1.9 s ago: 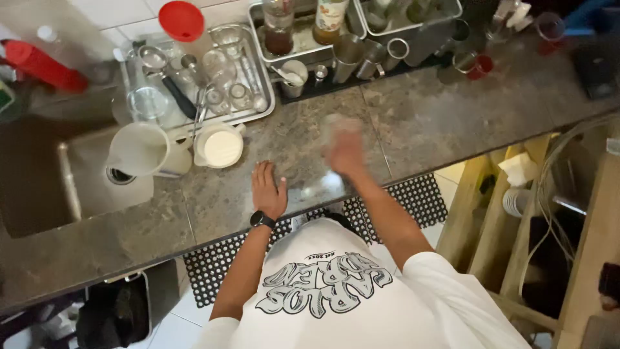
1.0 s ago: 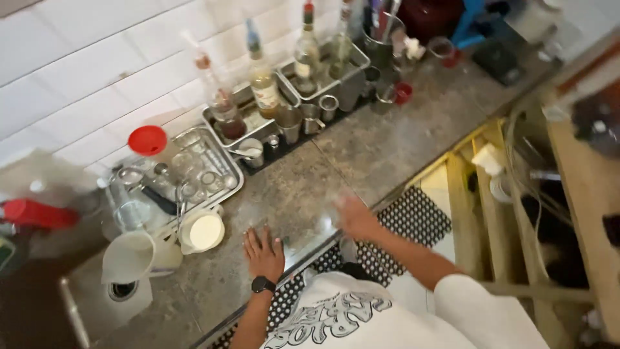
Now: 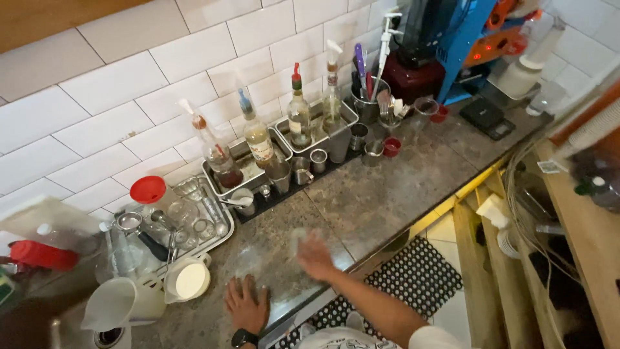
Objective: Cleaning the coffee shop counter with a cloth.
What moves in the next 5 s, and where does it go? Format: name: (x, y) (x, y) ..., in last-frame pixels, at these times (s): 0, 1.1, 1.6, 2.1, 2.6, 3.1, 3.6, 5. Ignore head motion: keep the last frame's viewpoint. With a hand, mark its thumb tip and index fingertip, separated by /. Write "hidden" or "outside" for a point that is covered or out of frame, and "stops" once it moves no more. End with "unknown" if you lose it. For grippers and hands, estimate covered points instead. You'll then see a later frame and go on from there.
green checked cloth: (305, 242) (268, 247) (262, 259) (281, 256) (309, 258) (319, 231) (274, 240) (370, 207)
left hand: (266, 289)/(248, 275) (288, 250)/(273, 239) (278, 259)/(266, 246) (296, 256)/(286, 243) (322, 263)/(319, 248) (336, 239)/(331, 225) (294, 240)/(278, 229) (305, 263)/(292, 245)
right hand: (294, 255)/(300, 234) (362, 226)/(368, 210) (361, 225)/(369, 209) (362, 224)/(369, 207) (362, 224)/(368, 208) (361, 225)/(368, 208) (362, 227)/(369, 208) (355, 218)/(367, 198)

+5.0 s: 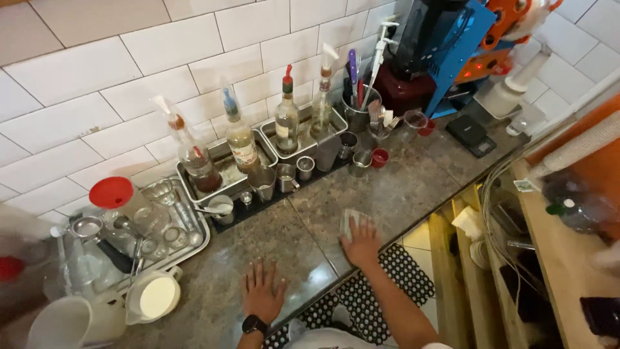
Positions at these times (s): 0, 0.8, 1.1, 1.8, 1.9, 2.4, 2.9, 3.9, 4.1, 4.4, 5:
green checked cloth: (356, 225) (330, 230) (366, 221) (345, 231) (353, 212) (349, 217) (330, 224) (317, 231) (340, 215) (330, 220) (311, 231)
left hand: (284, 282)/(272, 261) (285, 281)/(275, 261) (282, 280)/(273, 261) (281, 278)/(271, 260) (280, 277)/(270, 259) (314, 241)/(313, 227) (431, 273)/(449, 270) (390, 288)/(418, 282) (420, 293)/(428, 279) (338, 249)/(337, 241) (278, 261)/(269, 240)
right hand: (340, 235)/(353, 215) (316, 250)/(319, 223) (360, 234)/(358, 213) (331, 242)/(331, 227) (342, 226)/(348, 204) (340, 231)/(344, 209) (338, 231)/(343, 206) (325, 260)/(324, 233) (319, 266)/(318, 238) (315, 269)/(314, 240) (300, 247)/(305, 223)

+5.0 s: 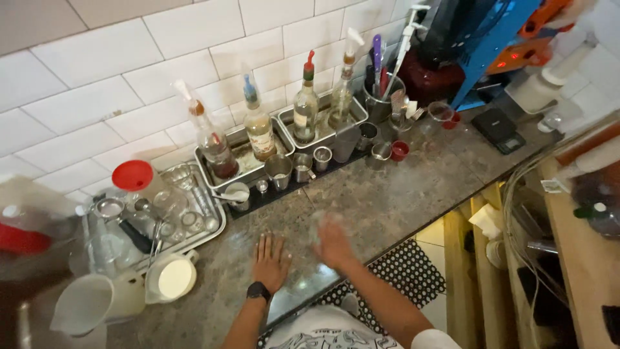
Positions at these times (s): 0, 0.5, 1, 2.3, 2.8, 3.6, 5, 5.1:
green checked cloth: (325, 228) (367, 209) (375, 225) (396, 200) (374, 209) stops
left hand: (290, 257)/(281, 235) (291, 257)/(282, 236) (292, 254)/(287, 237) (294, 240)/(281, 229) stops
right hand: (312, 243)/(318, 218) (353, 215)/(369, 197) (360, 235)/(363, 212) (388, 197)/(395, 180) (371, 180)/(388, 162) (351, 177)/(378, 159) (396, 151)/(410, 143) (393, 156)/(407, 146)

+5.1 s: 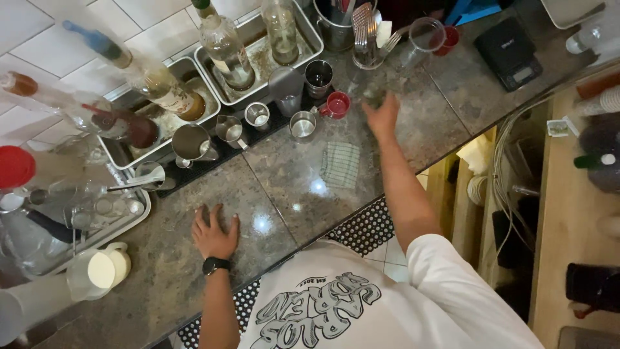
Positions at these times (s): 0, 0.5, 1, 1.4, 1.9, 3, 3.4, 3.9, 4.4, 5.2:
green checked cloth: (340, 165) (340, 165) (340, 165) (363, 157) (350, 176) (317, 201) (367, 168) (337, 187) (280, 217) (204, 203)
left hand: (237, 216)/(220, 205) (237, 216)/(221, 205) (237, 217)/(221, 205) (236, 218)/(218, 206) (237, 217)/(220, 205) (231, 220)/(217, 207) (233, 219)/(218, 208) (234, 219)/(220, 210) (230, 235)/(223, 222) (211, 221)/(188, 210)
right hand: (363, 103)/(384, 88) (376, 76)/(393, 69) (356, 126)/(368, 109) (342, 173)/(349, 147) (328, 200)/(339, 168) (295, 231)/(302, 197) (343, 185)/(365, 162) (310, 204)/(317, 181) (261, 258)/(257, 232) (274, 213)/(280, 191)

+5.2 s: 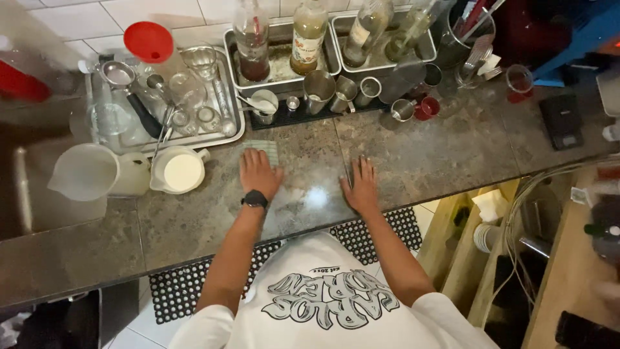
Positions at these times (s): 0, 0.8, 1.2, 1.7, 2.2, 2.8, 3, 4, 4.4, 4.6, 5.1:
green checked cloth: (260, 155) (258, 146) (250, 152) (262, 159) (272, 158) (279, 179) (281, 208) (336, 181) (341, 170) (331, 198) (368, 190)
left hand: (277, 166)/(260, 150) (269, 160)/(258, 138) (263, 160)/(263, 145) (289, 178)/(278, 157) (291, 169)/(283, 148) (294, 188)/(297, 169) (298, 215)/(300, 196) (291, 185)/(282, 166) (275, 190)/(262, 169) stops
right hand: (340, 177)/(352, 159) (338, 178)/(350, 158) (337, 176)/(350, 158) (337, 177)/(350, 158) (340, 175)/(352, 157) (341, 177)/(352, 160) (343, 176)/(352, 159) (319, 204)/(325, 176) (323, 181)/(340, 154) (319, 223)/(318, 195) (347, 211)/(351, 180)

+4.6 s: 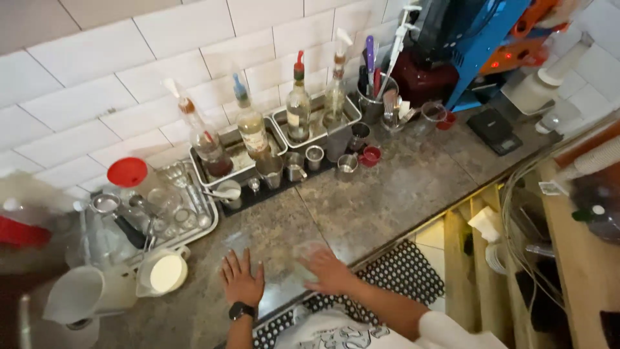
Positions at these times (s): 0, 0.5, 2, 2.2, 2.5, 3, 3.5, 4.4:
green checked cloth: (310, 256) (339, 238) (405, 198) (380, 205) (401, 205) (373, 233) (340, 224) (365, 229)
left hand: (261, 265)/(244, 248) (261, 266)/(244, 250) (262, 261)/(244, 246) (263, 263)/(245, 247) (264, 264)/(244, 249) (260, 264)/(243, 247) (257, 266)/(240, 251) (282, 257)/(263, 243)
right hand: (305, 284)/(298, 257) (326, 263)/(322, 234) (391, 203)/(401, 185) (366, 215)/(372, 195) (389, 212)/(392, 191) (360, 244)/(358, 221) (327, 237)/(334, 209) (341, 240)/(356, 238)

